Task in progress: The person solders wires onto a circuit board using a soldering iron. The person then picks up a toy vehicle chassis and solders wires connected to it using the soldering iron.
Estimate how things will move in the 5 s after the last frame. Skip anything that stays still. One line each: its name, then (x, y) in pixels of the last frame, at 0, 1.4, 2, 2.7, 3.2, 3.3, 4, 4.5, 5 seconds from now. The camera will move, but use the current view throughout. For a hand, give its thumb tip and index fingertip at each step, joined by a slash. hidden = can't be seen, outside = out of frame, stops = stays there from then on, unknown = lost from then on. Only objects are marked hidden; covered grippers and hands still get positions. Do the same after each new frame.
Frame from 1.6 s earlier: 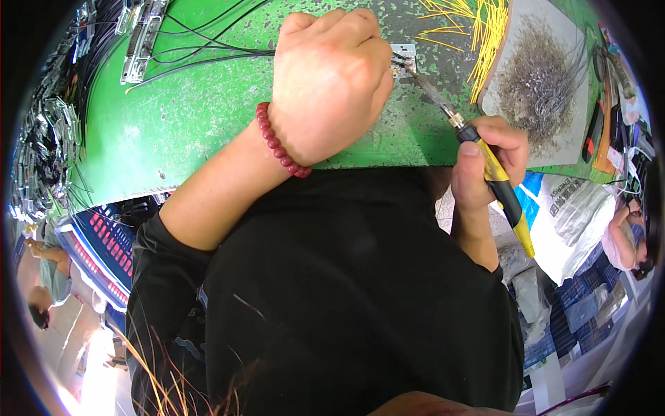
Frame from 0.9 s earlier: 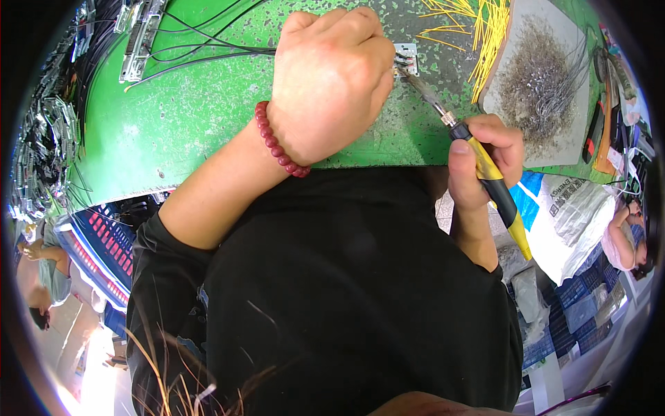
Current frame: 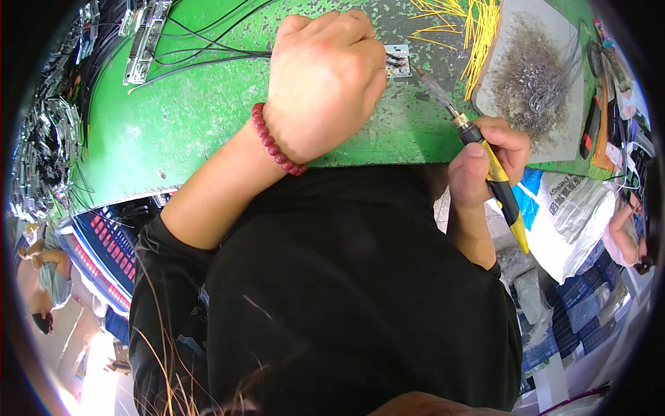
yellow and black soldering iron: (486, 164) (418, 108) (468, 111) (486, 55) (470, 100) (458, 99) (485, 117) (497, 119) (471, 100)
small white circuit board with wires: (397, 60) (376, 83) (386, 101) stops
thin black wire: (237, 22) (237, 22) outside (353, 39) (347, 30) (342, 30) (329, 51) (331, 71) (331, 82)
left hand: (372, 67)/(369, 66) (329, 79)/(332, 70) outside (334, 53)/(328, 43) (333, 45)/(330, 33) (333, 46)/(330, 31) (355, 64)/(345, 57) (361, 74)/(345, 73) (360, 80)/(348, 83)
right hand: (467, 146)/(490, 133) (395, 84)/(386, 51) (435, 66)/(447, 39) outside (405, 67)/(430, 25) (390, 69)/(408, 29) (407, 79)/(459, 40) (429, 79)/(473, 43) (396, 72)/(429, 22)

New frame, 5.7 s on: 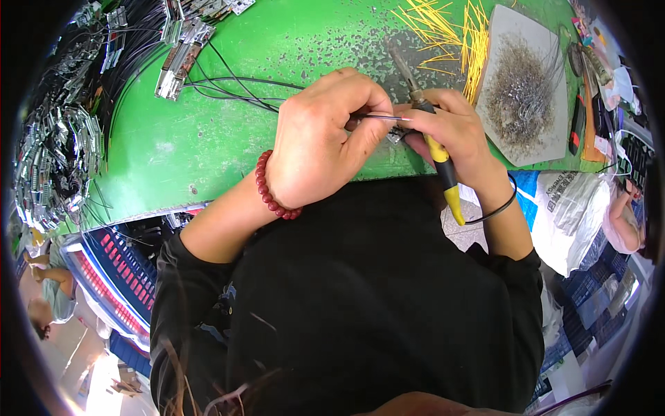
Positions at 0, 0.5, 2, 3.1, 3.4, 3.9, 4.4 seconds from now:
yellow and black soldering iron: (432, 140) (441, 137) (556, 189) (489, 173) stops
small white circuit board with wires: (398, 132) (404, 112) (388, 114) (399, 114) stops
thin black wire: (369, 116) (390, 121) (375, 129) (390, 129) stops
right hand: (416, 134)/(402, 115) (414, 127)/(415, 96) (554, 171)/(556, 168) (468, 160)/(475, 150) (462, 164)/(471, 152) (473, 168)/(478, 152) (470, 165)/(477, 150)

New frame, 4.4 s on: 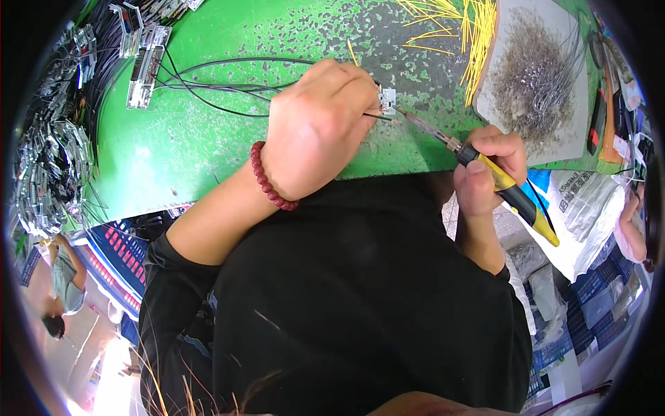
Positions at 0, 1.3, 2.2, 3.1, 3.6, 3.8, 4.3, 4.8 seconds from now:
yellow and black soldering iron: (490, 172) (488, 168) (458, 132) (447, 130) (447, 123) (452, 129) (500, 155) (488, 176)
thin black wire: (374, 116) hidden (387, 103) (383, 105) (389, 105) (390, 108) (381, 104) (382, 104)
right hand: (469, 165)/(479, 146) (466, 158)/(476, 142) (408, 107)/(425, 79) (402, 102)/(414, 74) (404, 100)/(415, 70) (408, 101)/(421, 73) (492, 135)/(476, 79) (466, 160)/(477, 145)

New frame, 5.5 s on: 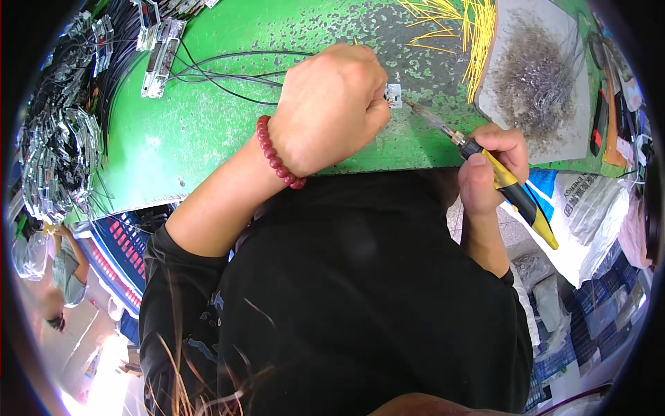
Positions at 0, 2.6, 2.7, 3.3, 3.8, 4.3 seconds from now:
yellow and black soldering iron: (494, 170) (492, 164) (491, 164) (489, 161) (496, 165) (502, 135)
right hand: (470, 156)/(482, 141) (468, 149)/(480, 136) (468, 148)/(479, 136) (463, 144)/(476, 135) (472, 150)/(485, 139) (471, 110)/(478, 83)

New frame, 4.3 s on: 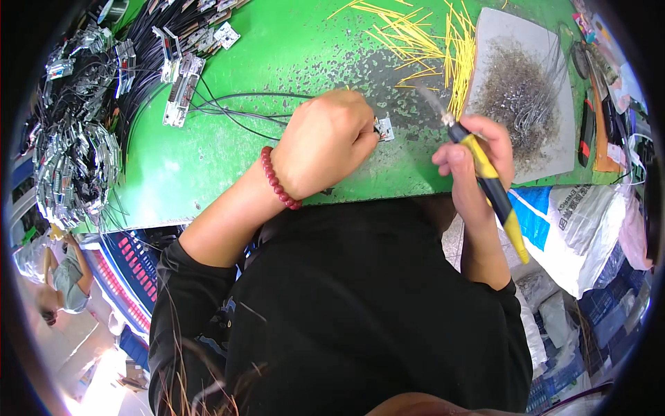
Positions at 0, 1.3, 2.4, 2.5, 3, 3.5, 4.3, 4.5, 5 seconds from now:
yellow and black soldering iron: (480, 164) (502, 188) outside outside (441, 2) (466, 125) (435, 117) (422, 77) (435, 48)
thin black wire: (376, 131) (322, 139) hidden hidden hidden hidden hidden hidden hidden
black toy vehicle chassis: hidden hidden (171, 27) (177, 40) (302, 72) (348, 107) (325, 183) (317, 115) (355, 43)
right hand: (451, 145)/(458, 119) (486, 146)/(488, 135) outside outside outside (407, 90)/(381, 54) (354, 123)/(321, 78) (383, 42)/(329, 18) (420, 35)/(389, 44)

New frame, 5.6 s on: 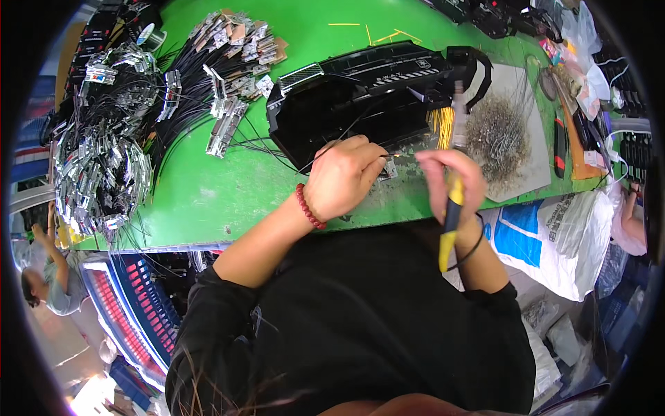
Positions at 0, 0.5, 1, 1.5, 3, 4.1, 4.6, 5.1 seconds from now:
yellow and black soldering iron: (455, 185) (434, 180) (435, 181) (439, 186) (429, 177) (408, 183) (503, 203) (537, 222)
right hand: (419, 161)/(430, 144) (404, 160)/(416, 140) (407, 165)/(420, 146) (408, 170)/(419, 154) (395, 164)/(406, 141) (394, 176)/(392, 151) (496, 198)/(491, 160) (531, 201)/(532, 196)

